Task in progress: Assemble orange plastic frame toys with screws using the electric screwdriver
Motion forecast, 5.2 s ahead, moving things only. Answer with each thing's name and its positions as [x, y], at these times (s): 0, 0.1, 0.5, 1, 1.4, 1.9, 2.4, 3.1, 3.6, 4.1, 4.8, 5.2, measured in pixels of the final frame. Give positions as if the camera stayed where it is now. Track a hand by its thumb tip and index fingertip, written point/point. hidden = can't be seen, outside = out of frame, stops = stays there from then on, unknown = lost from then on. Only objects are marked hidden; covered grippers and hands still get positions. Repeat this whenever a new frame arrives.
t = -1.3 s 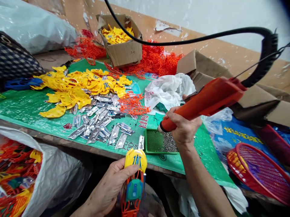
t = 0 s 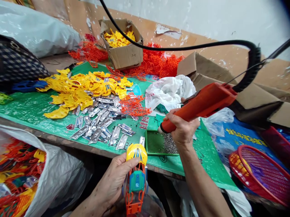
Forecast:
red electric screwdriver: [198, 107] [209, 105] [208, 135] [200, 134] [199, 141] [204, 140] [199, 103] [193, 104] [192, 103] [220, 113] [199, 146] [197, 145]
orange toy car body with yellow hood and teal roof: [136, 178] [136, 177] [135, 176] [135, 177] [134, 179] [134, 179] [134, 179] [134, 182] [135, 184] [136, 187] stops
left hand: [143, 157]/[143, 160] [142, 156]/[143, 159] [140, 156]/[141, 155] [140, 157]/[141, 155] [140, 157]/[140, 157] [140, 158]/[141, 156] [141, 159]/[142, 163] [142, 161]/[144, 162] [144, 164]/[144, 167] [140, 167]/[144, 167] [144, 170]/[144, 167] [146, 168]/[145, 165]
right hand: [170, 114]/[174, 116] [174, 114]/[179, 116] [176, 145]/[192, 132] [163, 143]/[179, 123] [158, 150]/[174, 124] [158, 151]/[174, 121] [170, 111]/[173, 114] [165, 113]/[169, 115] [164, 114]/[168, 115] [184, 121]/[194, 108] [159, 160]/[175, 127] [157, 158]/[172, 132]

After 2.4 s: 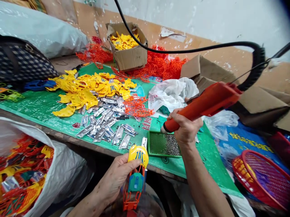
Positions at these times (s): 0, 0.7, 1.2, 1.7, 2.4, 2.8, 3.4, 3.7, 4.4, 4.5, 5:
red electric screwdriver: [202, 105] [196, 107] [195, 106] [222, 116] [201, 147] [200, 146] [203, 157] [205, 159] [212, 170] [212, 170] [206, 164]
orange toy car body with yellow hood and teal roof: [135, 178] [136, 181] [137, 183] [138, 186] [138, 186] [139, 186] [139, 188] [139, 188] [134, 195] [135, 194] [136, 192]
left hand: [143, 159]/[144, 163] [144, 161]/[146, 163] [146, 164]/[146, 167] [143, 167]/[145, 167] [146, 170]/[146, 167] [148, 168]/[147, 165] [145, 170]/[145, 171] [145, 169]/[144, 168] [144, 173]/[145, 174] [144, 172]/[145, 173] [144, 170]/[144, 172]
right hand: [173, 113]/[176, 116] [168, 115]/[171, 117] [167, 116]/[170, 117] [186, 123]/[197, 111] [163, 159]/[179, 129] [160, 158]/[175, 133] [151, 165]/[168, 135] [157, 162]/[174, 132] [189, 172]/[205, 134] [186, 174]/[204, 136] [176, 167]/[194, 136]

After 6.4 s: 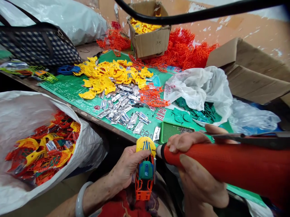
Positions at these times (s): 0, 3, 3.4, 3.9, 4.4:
red electric screwdriver: [231, 162] hidden [81, 59] [210, 87] hidden
orange toy car body with yellow hood and teal roof: [145, 169] [97, 141] [4, 152] hidden hidden
left hand: [152, 151]/[152, 153] [99, 152]/[106, 141] [19, 142]/[25, 135] [110, 141]/[115, 134] [115, 89]/[110, 87]

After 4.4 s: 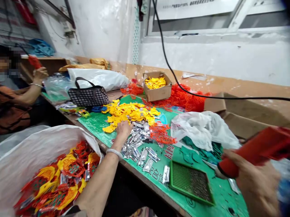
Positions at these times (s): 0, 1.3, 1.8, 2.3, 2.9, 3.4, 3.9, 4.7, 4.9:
orange plastic frame: hidden [167, 132] [160, 137] [172, 140] [158, 153] [160, 162] [159, 164] [160, 163] [159, 161]
teal plastic roof piece: hidden hidden hidden hidden hidden hidden [190, 153] [188, 144] [174, 159]
left hand: [132, 125]/[129, 123] [154, 149]/[155, 148] [163, 135]/[157, 131] unknown

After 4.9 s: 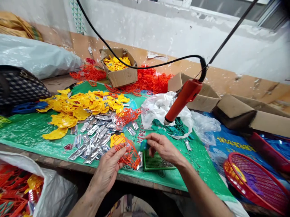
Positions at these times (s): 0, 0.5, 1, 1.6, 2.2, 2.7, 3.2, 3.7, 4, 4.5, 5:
orange plastic frame: [128, 154] [127, 157] [126, 158] [126, 152] [121, 147] [124, 146] [124, 148] [123, 152] [125, 157] stops
teal plastic roof piece: [144, 145] [132, 150] [131, 152] [134, 158] [131, 153] [128, 155] [128, 157] [136, 156] [134, 157] [131, 156] [131, 158]
left hand: [129, 148]/[127, 145] [131, 148]/[129, 145] [130, 149]/[128, 148] [124, 147]/[123, 144] [117, 143]/[117, 139] [113, 144]/[116, 139] [117, 145]/[121, 138] [120, 146]/[122, 142] [126, 151]/[130, 147] [127, 151]/[131, 147] [126, 153]/[129, 149]
right hand: [148, 139]/[143, 141] [127, 158]/[127, 145] [135, 154]/[132, 150] [129, 156]/[135, 148] [129, 152]/[134, 144] [126, 160]/[136, 151] [120, 162]/[128, 157] [134, 162]/[137, 152] [133, 164]/[134, 152] [130, 163]/[130, 150] [131, 164]/[131, 152]

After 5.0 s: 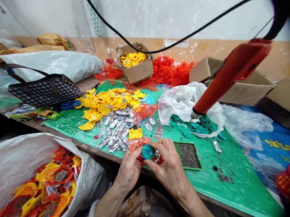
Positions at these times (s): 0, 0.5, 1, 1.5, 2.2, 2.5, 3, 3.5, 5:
orange plastic frame: [144, 151] [142, 150] [140, 152] [143, 155] [144, 157] [144, 157] [145, 158] [146, 159] [145, 163]
teal plastic roof piece: [148, 152] [146, 152] [144, 153] [147, 157] [148, 159] [148, 160] [148, 160] [149, 161] [148, 166]
left hand: [143, 147]/[145, 143] [143, 150]/[144, 147] [146, 154]/[145, 146] [149, 158]/[148, 148] [151, 161]/[151, 153] [151, 161]/[151, 153] [149, 161]/[148, 151] [147, 161]/[148, 153] [148, 164]/[149, 156]
right hand: [148, 158]/[148, 146] [148, 158]/[147, 147] [147, 158]/[147, 153] [146, 164]/[150, 157] [149, 164]/[151, 160] [149, 165]/[151, 154] [149, 166]/[152, 157] [150, 166]/[153, 159] [146, 174]/[150, 166]

